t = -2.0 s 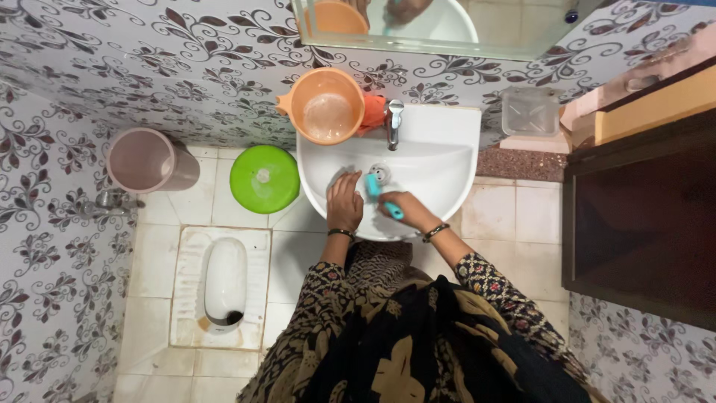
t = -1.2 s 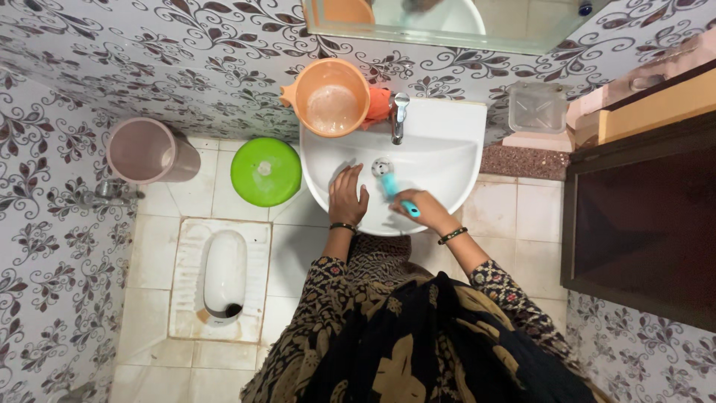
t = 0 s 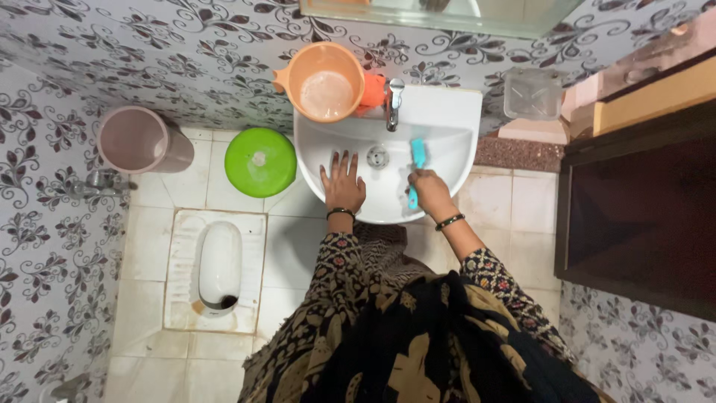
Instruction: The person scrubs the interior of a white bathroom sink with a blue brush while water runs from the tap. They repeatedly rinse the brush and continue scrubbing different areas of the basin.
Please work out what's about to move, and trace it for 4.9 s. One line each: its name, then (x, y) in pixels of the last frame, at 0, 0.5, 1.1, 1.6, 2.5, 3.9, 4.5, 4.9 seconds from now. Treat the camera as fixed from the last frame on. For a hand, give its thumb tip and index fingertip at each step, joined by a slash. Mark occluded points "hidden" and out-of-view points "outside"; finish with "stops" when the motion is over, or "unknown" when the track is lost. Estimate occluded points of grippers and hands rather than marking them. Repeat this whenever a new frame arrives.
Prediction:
turquoise scrub brush: (417, 174) (391, 196) (383, 174) (388, 197) (396, 168) (386, 194) (427, 171) (416, 181)
right hand: (411, 192)/(405, 190) (395, 205)/(391, 198) (382, 190)/(376, 183) (398, 202)/(391, 201) (392, 186)/(389, 181) (390, 205)/(384, 197) (415, 190)/(414, 186) (412, 192)/(410, 189)

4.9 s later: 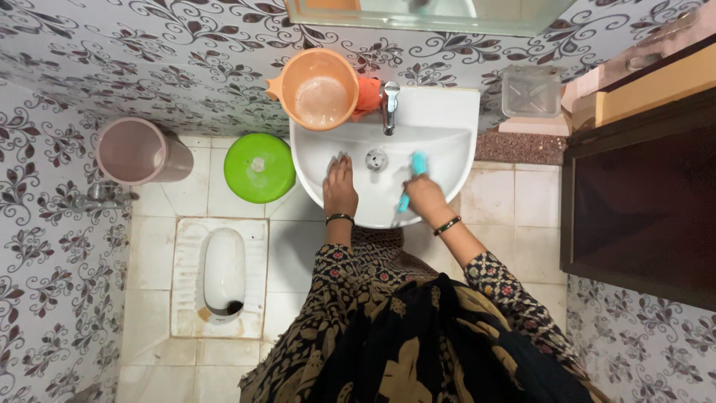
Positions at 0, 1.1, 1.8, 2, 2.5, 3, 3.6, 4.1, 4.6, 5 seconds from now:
turquoise scrub brush: (413, 181) (404, 190) (409, 184) (402, 185) (419, 179) (394, 203) (421, 183) (389, 201) (371, 186) (364, 186)
right hand: (409, 193)/(407, 190) (405, 205)/(400, 199) (413, 197)/(404, 192) (402, 199)/(398, 191) (414, 189)/(412, 186) (397, 218)/(396, 215) (417, 194)/(416, 191) (395, 216)/(393, 212) (369, 196)/(367, 185) (363, 197)/(362, 186)

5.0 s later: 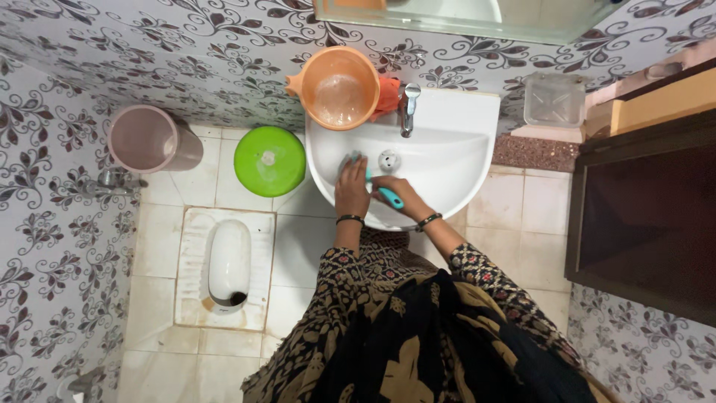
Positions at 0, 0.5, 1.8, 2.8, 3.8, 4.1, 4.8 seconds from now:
turquoise scrub brush: (376, 186) (416, 188) (410, 209) (420, 181) (380, 171) (372, 173) (364, 172)
left hand: (365, 180)/(364, 157) (358, 180)/(362, 157) (367, 176)/(365, 158) (404, 201)/(400, 175) (381, 200)/(391, 195) (379, 197)/(383, 191) (376, 200)/(381, 194)
right hand: (374, 197)/(373, 185) (412, 199)/(413, 197) (420, 222)/(410, 216) (414, 194)/(416, 187) (435, 184)/(434, 176) (436, 185)/(434, 178) (435, 184)/(425, 168)

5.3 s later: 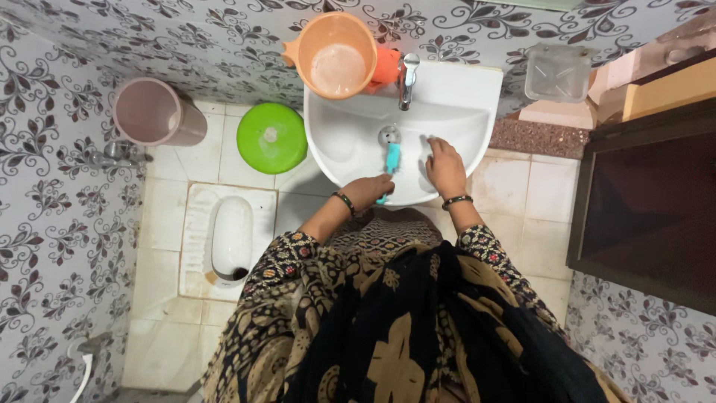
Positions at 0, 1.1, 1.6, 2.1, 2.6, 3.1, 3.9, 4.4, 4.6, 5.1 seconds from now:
turquoise scrub brush: (388, 174) (358, 157) (402, 173) (375, 155) (391, 161) (386, 148) (387, 150) (405, 163) (374, 155) (379, 158)
left hand: (377, 192)/(381, 189) (371, 183)/(373, 176) (393, 191)/(399, 188) (380, 180)/(383, 175) (389, 175)/(393, 176) (384, 167)/(390, 168) (387, 160)/(395, 160) (396, 181)/(411, 179) (373, 175)/(378, 173) (384, 182)/(390, 175)

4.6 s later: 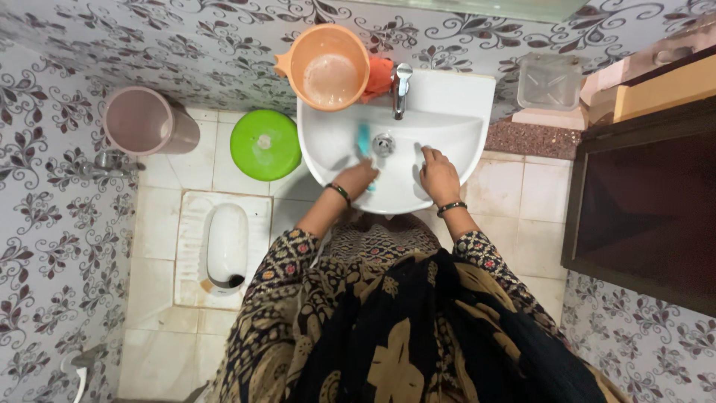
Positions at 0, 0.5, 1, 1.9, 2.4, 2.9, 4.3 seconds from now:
turquoise scrub brush: (367, 158) (372, 161) (401, 173) (354, 156) (371, 167) (407, 164) (381, 184)
left hand: (367, 178)/(372, 176) (378, 185)/(384, 178) (393, 194)/(398, 192) (363, 183)/(365, 180) (378, 190)/(380, 188) (397, 186)/(411, 182) (374, 203)/(381, 199)

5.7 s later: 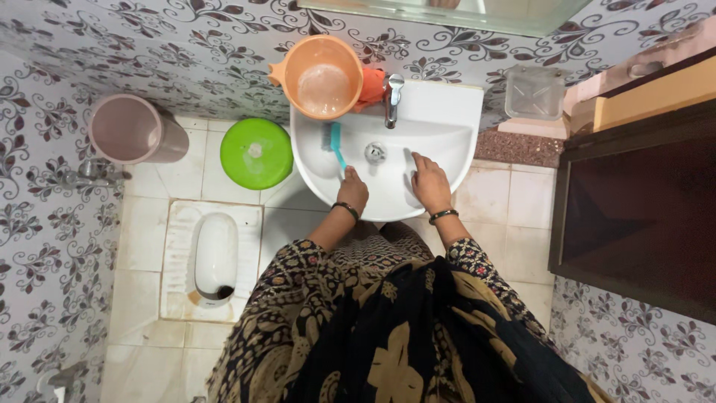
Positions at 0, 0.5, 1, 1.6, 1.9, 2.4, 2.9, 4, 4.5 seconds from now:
turquoise scrub brush: (342, 163) (345, 167) (367, 183) (335, 170) (363, 188) (343, 171) (344, 167) (385, 183) (378, 187)
left hand: (364, 185)/(361, 179) (365, 187)/(363, 181) (375, 204)/(376, 198) (355, 190)/(353, 174) (380, 206)/(380, 203) (359, 192)/(358, 186) (358, 188)/(356, 183) (385, 199)/(390, 197) (367, 207)/(377, 203)

